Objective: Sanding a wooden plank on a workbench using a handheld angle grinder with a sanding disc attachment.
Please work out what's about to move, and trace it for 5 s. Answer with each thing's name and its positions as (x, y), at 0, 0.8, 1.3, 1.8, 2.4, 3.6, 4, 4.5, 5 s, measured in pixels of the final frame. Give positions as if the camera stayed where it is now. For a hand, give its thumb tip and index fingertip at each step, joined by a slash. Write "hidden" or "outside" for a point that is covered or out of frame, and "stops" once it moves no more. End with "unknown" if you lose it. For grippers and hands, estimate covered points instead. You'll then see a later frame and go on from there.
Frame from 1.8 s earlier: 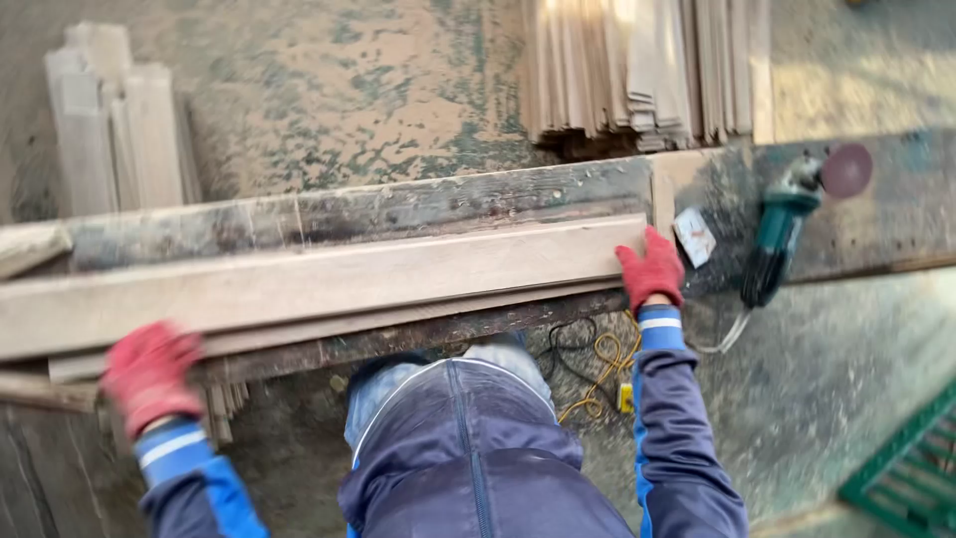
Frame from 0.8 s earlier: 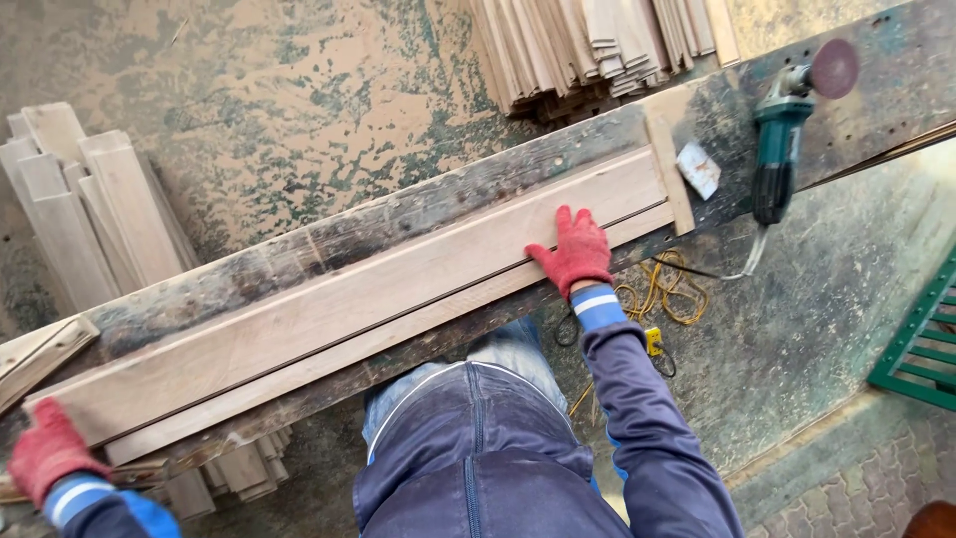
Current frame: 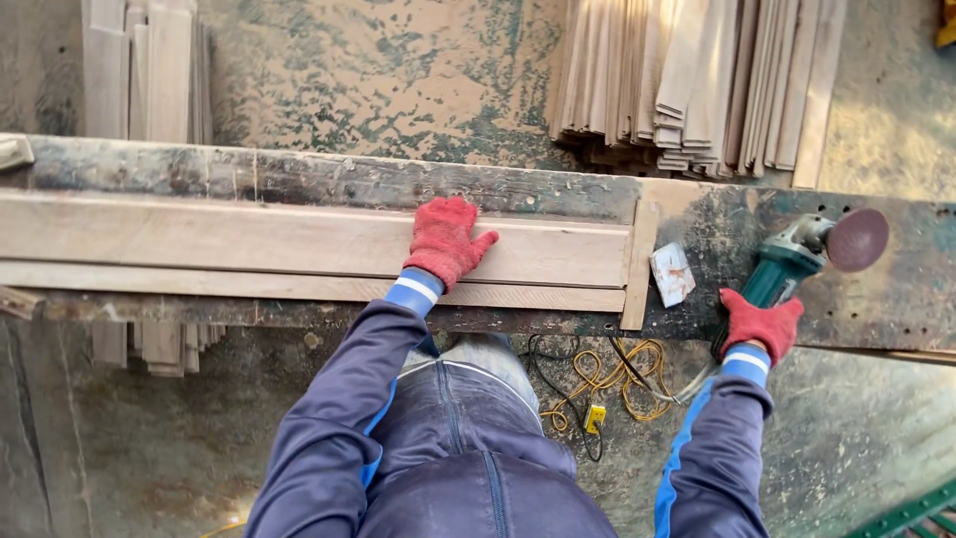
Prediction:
wide wooden plank: (291, 239) (323, 244) stops
teal angle grinder with sanding disc: (781, 272) (515, 370) (295, 402) (160, 401) (168, 335) (138, 310) (91, 303) (8, 275) (59, 276)
left hand: (493, 235)/(467, 218) (574, 408)/(586, 340) (354, 345)/(396, 327) (287, 341)/(251, 304) (264, 322)/(278, 295) (233, 307)/(261, 272) (197, 291)/(226, 268) (160, 238)/(175, 223) (204, 250)/(218, 234)
right hand: (727, 296)/(788, 307) (561, 434)/(543, 360) (378, 427)/(373, 368) (259, 440)/(264, 381) (284, 379)/(299, 345) (246, 366)/(263, 333) (208, 355)/(228, 326) (102, 330)/(143, 304) (154, 334)/(191, 309)

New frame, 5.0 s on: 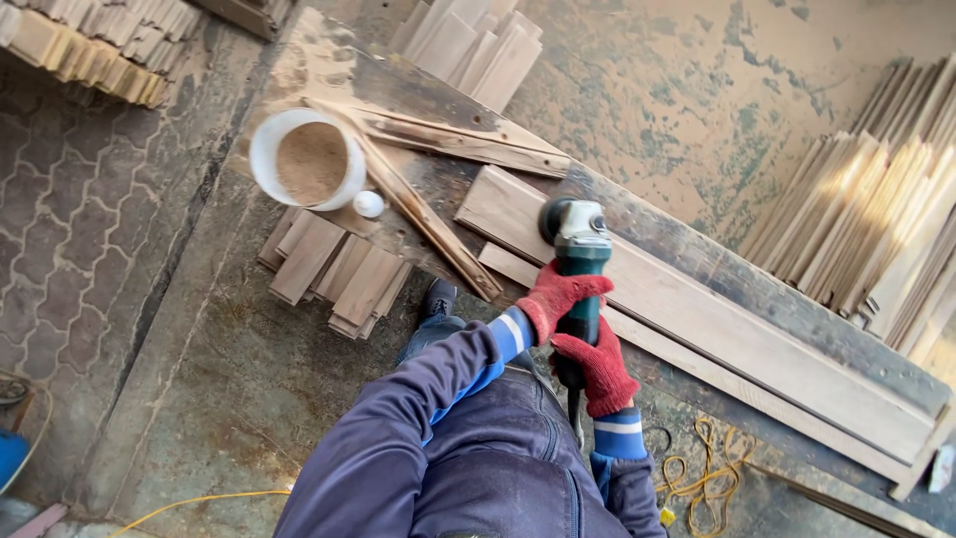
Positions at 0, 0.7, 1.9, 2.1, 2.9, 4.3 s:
teal angle grinder with sanding disc: (580, 273) (622, 309) (618, 315) (621, 316) (519, 259) (583, 313)
left hand: (613, 287)/(594, 268) (653, 330)/(631, 303) (647, 329)/(626, 308) (654, 336)/(628, 311) (557, 256)/(533, 250) (613, 332)/(591, 306)
right hand: (552, 339)/(572, 327) (584, 365)/(602, 357) (578, 374)/(596, 367) (577, 374)/(594, 371) (494, 323)/(519, 313) (542, 371)/(557, 368)

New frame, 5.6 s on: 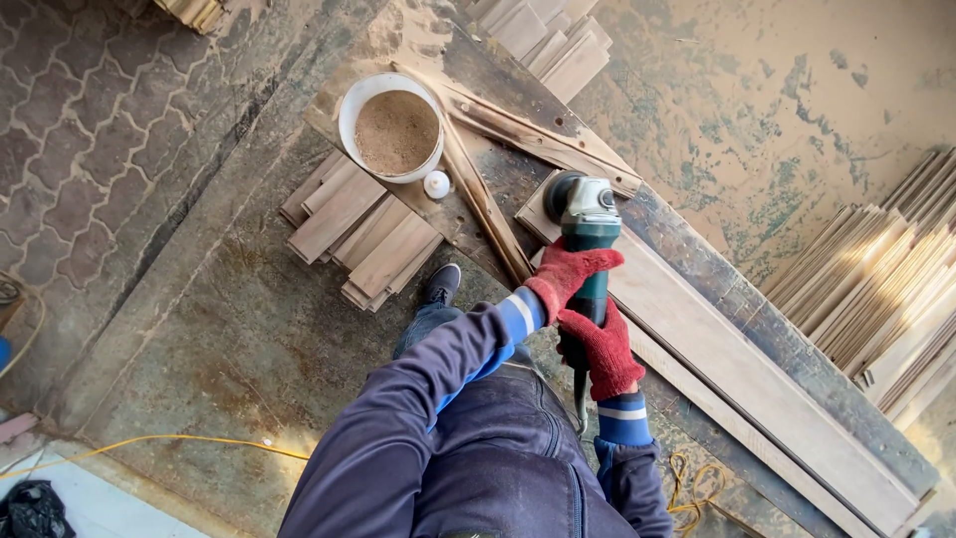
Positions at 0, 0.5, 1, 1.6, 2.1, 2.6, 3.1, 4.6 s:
teal angle grinder with sanding disc: (589, 251) (633, 290) (635, 301) (601, 272) (665, 335) (602, 301) (611, 314) (688, 362)
left hand: (616, 256)/(593, 244) (665, 303)/(641, 282) (669, 318)/(643, 295) (628, 278)/(607, 266) (703, 358)/(672, 331) (635, 320)/(611, 302) (643, 331)/(620, 313) (710, 382)/(686, 357)
right hand: (553, 311)/(575, 311) (587, 345)/(603, 345) (584, 351)/(602, 351) (576, 333)/(594, 327) (622, 385)/(632, 390) (566, 363)/(585, 360) (567, 371)/(588, 367) (645, 397)/(654, 403)

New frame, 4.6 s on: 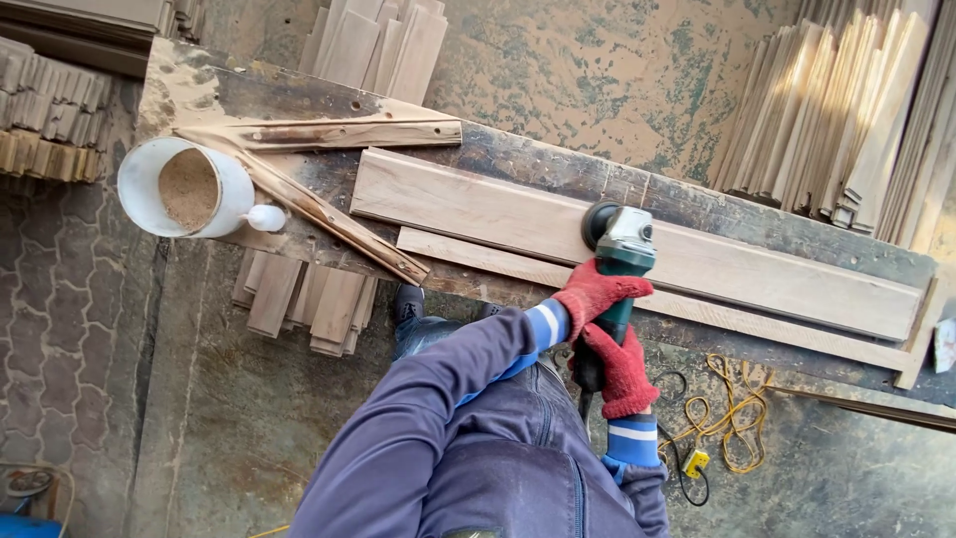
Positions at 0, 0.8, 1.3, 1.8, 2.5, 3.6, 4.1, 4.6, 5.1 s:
teal angle grinder with sanding disc: (618, 275) (575, 277) (467, 247) (566, 254) (474, 231) (448, 213) (629, 273) (531, 251) (464, 238)
left hand: (646, 288)/(624, 268) (597, 283)/(579, 267) (503, 242)/(485, 237) (600, 269)/(580, 247) (508, 233)/(489, 223) (491, 211)/(470, 208) (666, 291)/(638, 267) (564, 264)/(544, 243) (492, 233)/(477, 226)
right hand: (577, 327)/(594, 328) (541, 333)/(562, 329) (451, 322)/(481, 301) (523, 319)/(545, 316) (443, 304)/(475, 288) (424, 288)/(459, 273) (585, 322)/(597, 326) (490, 323)/(515, 310) (434, 317)/(467, 296)

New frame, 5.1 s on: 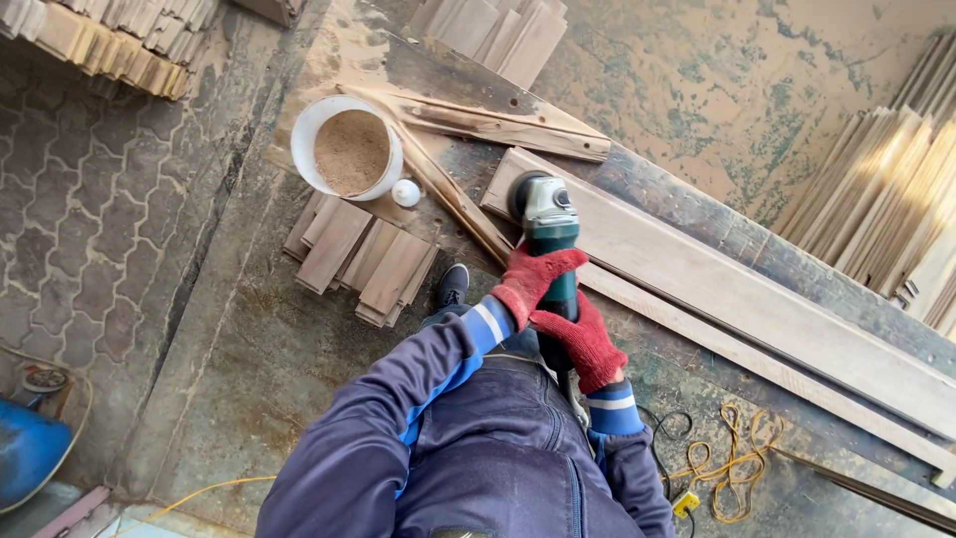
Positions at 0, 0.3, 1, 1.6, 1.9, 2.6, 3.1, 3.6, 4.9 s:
teal angle grinder with sanding disc: (553, 248) (633, 285) (527, 242) (528, 244) (627, 289) (531, 232) (640, 280) (577, 264) (595, 289)
left hand: (581, 249)/(560, 239) (666, 305)/(638, 278) (553, 248)/(535, 240) (553, 249)/(534, 240) (660, 315)/(635, 287) (558, 236)/(537, 226) (670, 297)/(648, 273) (610, 275)/(587, 258) (627, 305)/(600, 283)
right hand: (517, 319)/(544, 305) (581, 337)/(599, 339) (492, 314)/(518, 302) (497, 315)/(523, 303) (579, 350)/(593, 349) (492, 297)/(519, 288) (589, 328)/(606, 330) (539, 324)/(561, 318) (552, 346)/(572, 341)

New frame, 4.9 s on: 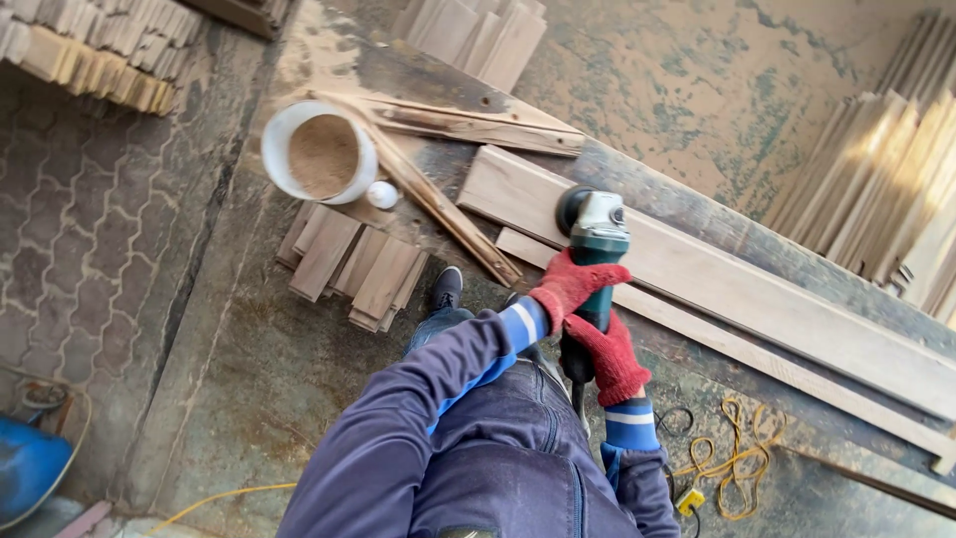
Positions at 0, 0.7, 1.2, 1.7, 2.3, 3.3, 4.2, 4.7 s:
teal angle grinder with sanding disc: (596, 262) (584, 259) (576, 275) (498, 253) (519, 282) (609, 328) (619, 325) (606, 312)
left hand: (629, 276)/(602, 257) (613, 278)/(594, 257) (607, 294)/(586, 274) (532, 258)/(512, 249) (565, 292)/(530, 272) (637, 341)/(604, 321) (638, 340)/(614, 315) (628, 327)/(605, 304)
right hand: (555, 320)/(575, 315) (540, 311)/(554, 314) (544, 318)/(551, 324) (484, 306)/(498, 302) (505, 339)/(519, 332) (587, 381)/(596, 381) (589, 365)/(594, 369) (577, 356)/(582, 362)

